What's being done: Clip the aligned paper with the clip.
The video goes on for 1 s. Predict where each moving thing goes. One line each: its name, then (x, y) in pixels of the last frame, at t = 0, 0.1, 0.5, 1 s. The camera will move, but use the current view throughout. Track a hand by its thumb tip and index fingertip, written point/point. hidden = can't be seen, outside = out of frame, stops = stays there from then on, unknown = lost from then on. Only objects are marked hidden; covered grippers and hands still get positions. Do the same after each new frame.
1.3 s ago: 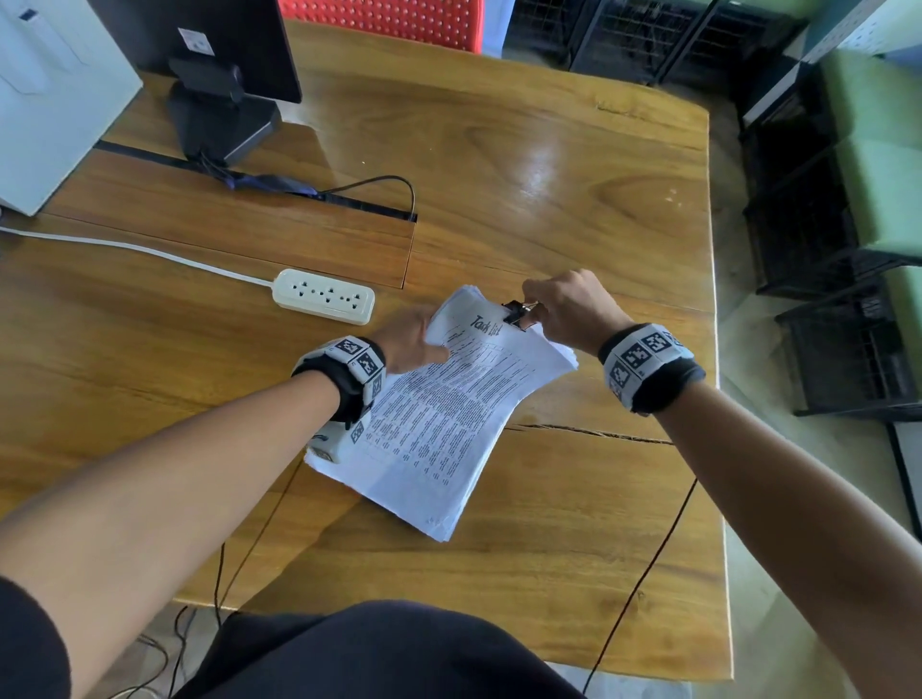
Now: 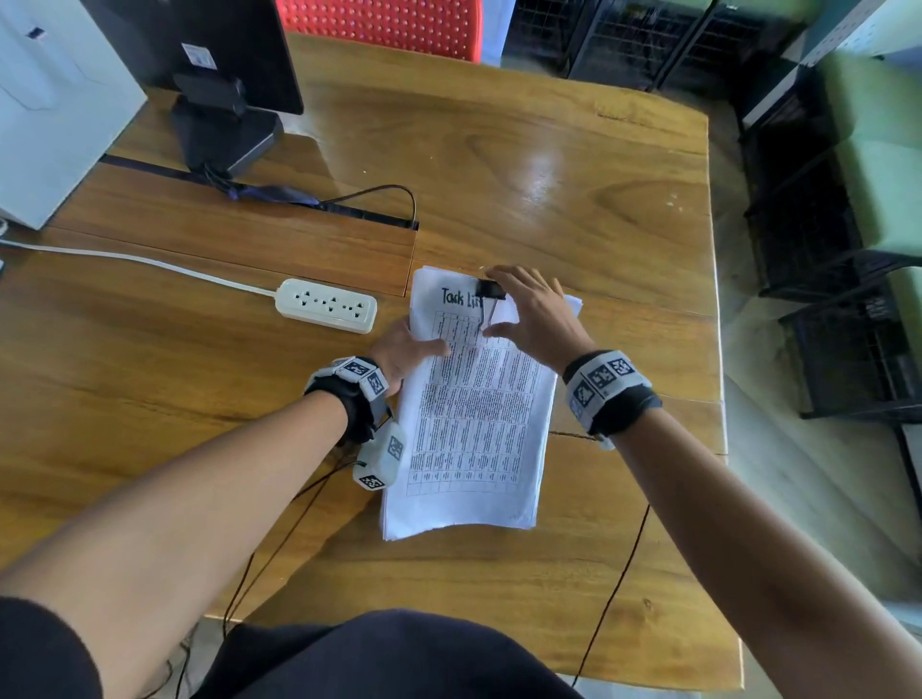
stack of printed papers: (477, 404) (474, 402) (465, 408) (508, 406)
black binder clip: (490, 291) (493, 292) (503, 303) (526, 294)
left hand: (461, 357)/(459, 332) (462, 359)/(458, 333) (463, 360)/(459, 343) (495, 355)/(490, 341)
right hand: (482, 334)/(490, 271) (484, 336)/(484, 272) (489, 344)/(482, 321) (571, 378)/(577, 357)

